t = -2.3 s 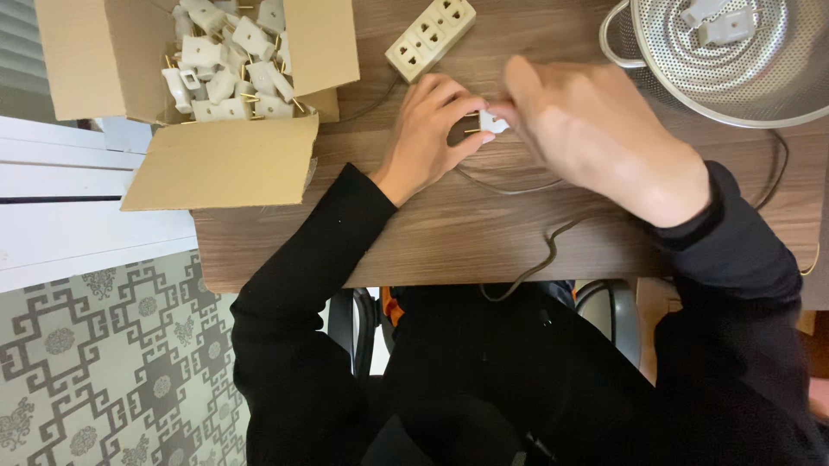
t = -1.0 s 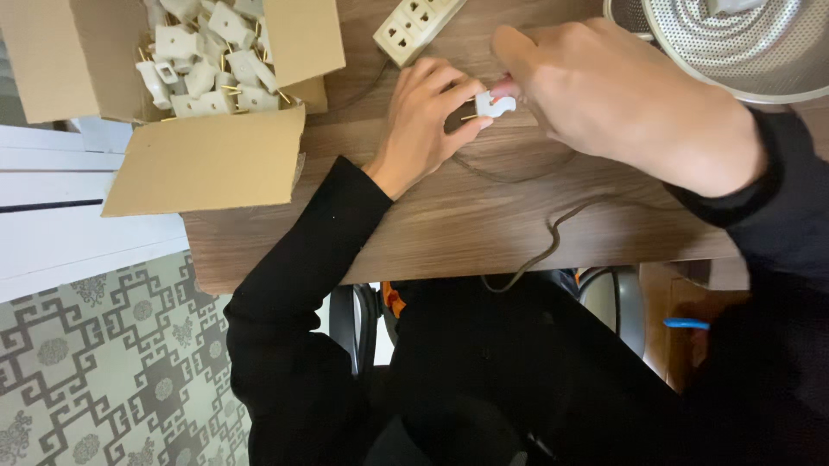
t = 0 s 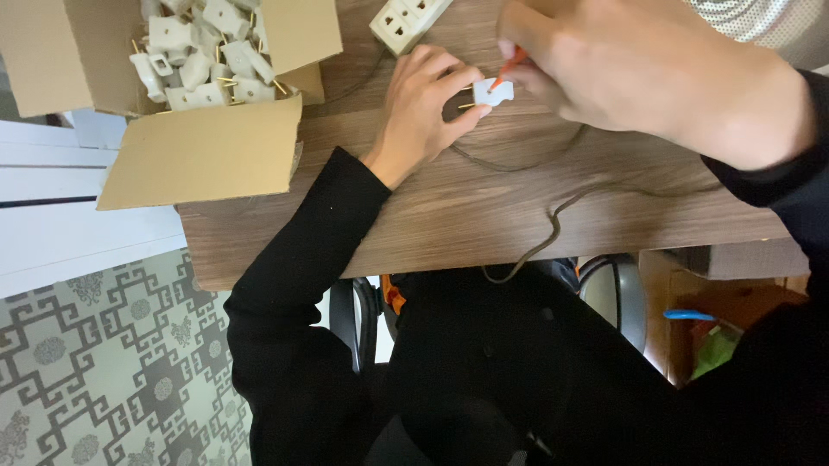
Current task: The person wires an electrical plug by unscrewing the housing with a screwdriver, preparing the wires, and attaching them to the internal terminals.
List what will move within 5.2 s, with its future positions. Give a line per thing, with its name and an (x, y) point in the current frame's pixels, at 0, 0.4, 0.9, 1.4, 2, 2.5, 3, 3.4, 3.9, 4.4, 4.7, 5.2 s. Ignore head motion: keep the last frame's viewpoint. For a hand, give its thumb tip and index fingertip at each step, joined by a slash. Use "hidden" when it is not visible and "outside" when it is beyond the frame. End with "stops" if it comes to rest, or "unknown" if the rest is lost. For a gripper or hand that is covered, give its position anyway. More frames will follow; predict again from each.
orange screwdriver: (514, 61) (513, 61) (510, 75) (501, 83) (503, 76) (521, 68) (503, 82) (500, 81) (499, 81) (504, 81) (504, 82) (557, 46)
right hand: (513, 66)/(527, 47) (512, 62)/(527, 35) (505, 33)/(518, 28) (481, 51)/(542, 42) (493, 46)/(532, 27) (486, 67)/(541, 54) (525, 51)/(520, 33) (511, 53)/(532, 50) (517, 54)/(515, 40) (509, 49)/(536, 50) (514, 48)/(537, 55) (566, 17)/(573, 22)

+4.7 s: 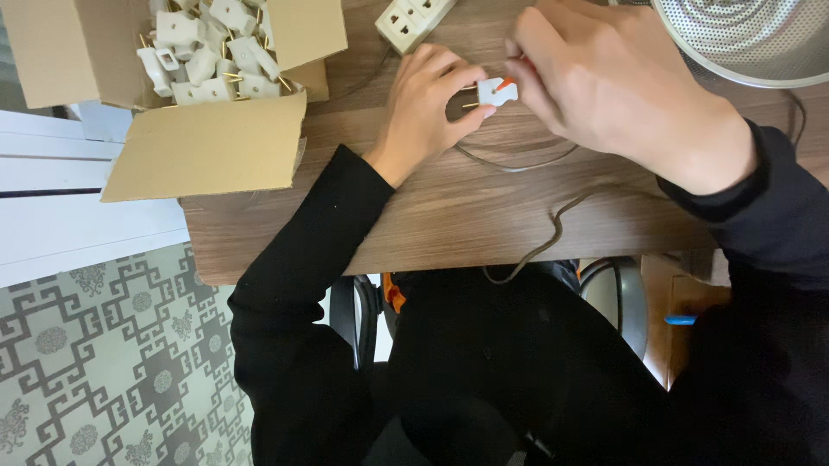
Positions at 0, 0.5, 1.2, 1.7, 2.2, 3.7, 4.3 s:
orange screwdriver: (506, 83) (559, 49) (598, 51) (582, 58) (593, 49) (580, 19) (585, 43)
white plug housing half: (496, 91) (498, 88) (501, 90) (495, 78) (496, 79) (448, 52) (466, 54)
brown electrical cable: (535, 166) (535, 166) (535, 166) (535, 166) (535, 166) (535, 166) (473, 186)
left hand: (495, 105)/(483, 80) (489, 100)/(489, 77) (487, 104)/(490, 81) (479, 74)/(479, 70) (480, 88)/(483, 75) (434, 70)/(436, 53) (454, 78)/(455, 59)
right hand: (517, 51)/(541, 57) (570, 21)/(577, 26) (619, 32)/(624, 34) (603, 38)/(608, 46) (616, 31)/(614, 38) (586, 59)/(591, 43) (479, 200)/(473, 189)

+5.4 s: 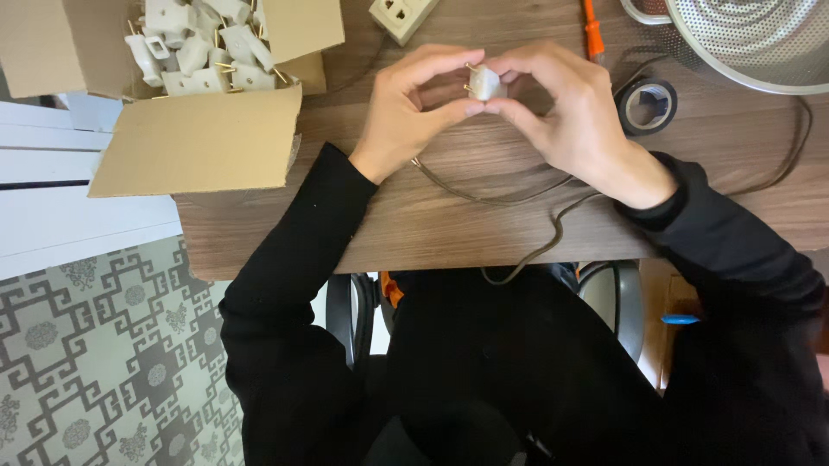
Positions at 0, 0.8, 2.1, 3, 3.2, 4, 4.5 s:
white plug housing half: (484, 83) (480, 80) (458, 83) (495, 68) (505, 58) (522, 42) (488, 52)
white plug housing half: hidden (495, 105) (513, 136) (517, 131) stops
brass plug pin: hidden hidden (441, 62) (467, 54) (478, 42) (458, 78) hidden
brass plug pin: hidden (470, 99) (498, 122) (498, 116) stops
left hand: (481, 105)/(482, 55) (480, 115)/(486, 64) (443, 88)/(447, 50) (458, 58)/(467, 50) (468, 46)/(477, 28) (449, 76)/(452, 76) (492, 123)/(486, 105)
right hand: (480, 105)/(490, 71) (486, 111)/(475, 88) (512, 124)/(497, 116) (490, 87)/(494, 35) (495, 76)/(499, 29) (528, 57)/(531, 23) (512, 153)/(521, 105)

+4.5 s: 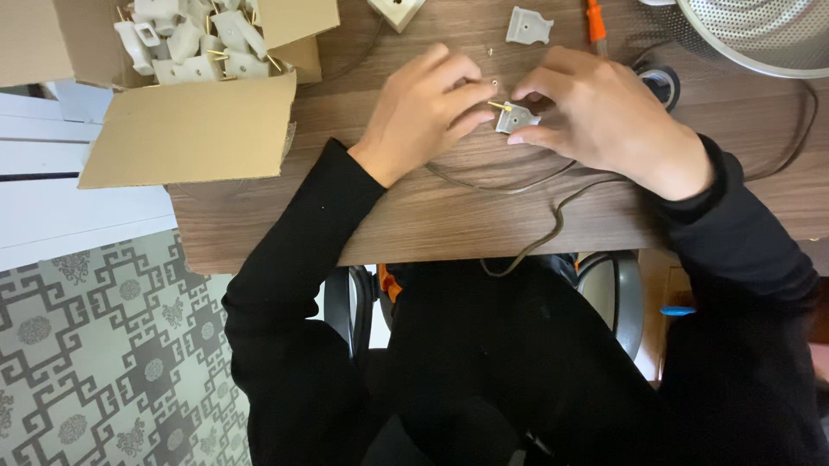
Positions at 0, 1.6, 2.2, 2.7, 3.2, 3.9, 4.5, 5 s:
white plug housing half: (517, 119) (511, 32) (526, 32) stops
brass plug pin: (500, 106) (473, 114) stops
brown electrical cable: (534, 184) (534, 184) (534, 184) (534, 184) (534, 184) (512, 192) (526, 197) (544, 194)
left hand: (491, 115)/(486, 96) (429, 57)/(443, 46) (425, 52)/(447, 53) (421, 45)/(440, 47) (412, 50)/(443, 55) (423, 135)/(405, 113) (440, 146)/(432, 151) (452, 141)/(445, 145)
right hand: (512, 145)/(521, 96) outside (592, 56)/(583, 54) (743, 55)/(733, 47) unknown

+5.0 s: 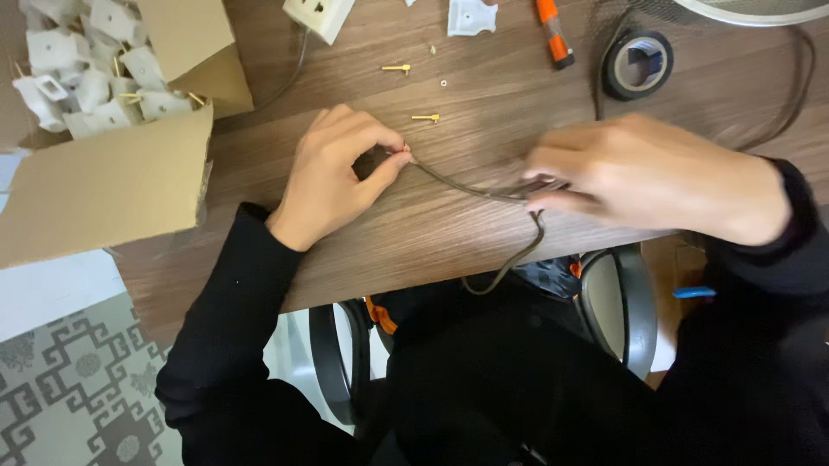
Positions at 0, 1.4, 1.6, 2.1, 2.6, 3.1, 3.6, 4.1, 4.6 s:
brass plug pin: (426, 118) (426, 118) (426, 118) (425, 120) (374, 93) (373, 95) (347, 41) outside outside
brown electrical cable: (521, 194) (551, 169) (549, 172) (464, 145) (439, 129) (437, 132) (417, 105) (537, 244) (538, 239)
black electrical tape roll: (637, 65) hidden (717, 65) stops
left hand: (407, 153)/(400, 159) (432, 143)/(420, 150) (418, 133)/(412, 136) (423, 116)/(415, 121) (375, 95)/(385, 77) (380, 101)/(384, 91) (367, 77)/(362, 85) outside outside

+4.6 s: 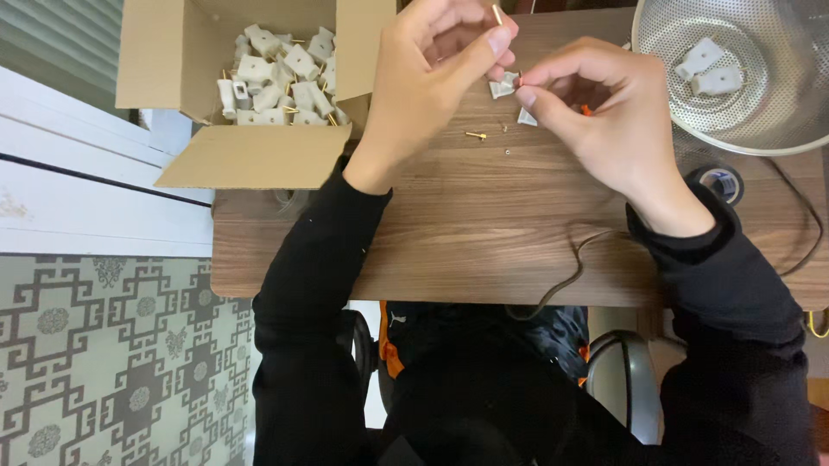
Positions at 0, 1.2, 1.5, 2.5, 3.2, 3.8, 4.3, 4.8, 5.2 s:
brass plug pin: (497, 16) (516, 33) (522, 34) hidden (526, 39) (538, 53) (536, 48) (524, 47) (534, 63)
brown electrical cable: (576, 252) (577, 249) (576, 248) (576, 247) (578, 246) (578, 244) (577, 243) (577, 238) (577, 233)
left hand: (507, 33)/(509, 13) (522, 68)/(528, 70) (526, 69)/(532, 68) (513, 35)/(512, 22) (517, 39)/(523, 32) (540, 65)/(544, 55) (540, 68)/(546, 49) (514, 60)/(528, 48) (525, 75)/(540, 56)
right hand: (516, 89)/(522, 88) (518, 77)/(529, 81) (518, 86)/(530, 86) (567, 40)/(585, 73) (584, 23)/(615, 61) (567, 33)/(597, 92) (565, 35)/(583, 86) (607, 51)/(623, 70) (584, 74)/(603, 87)

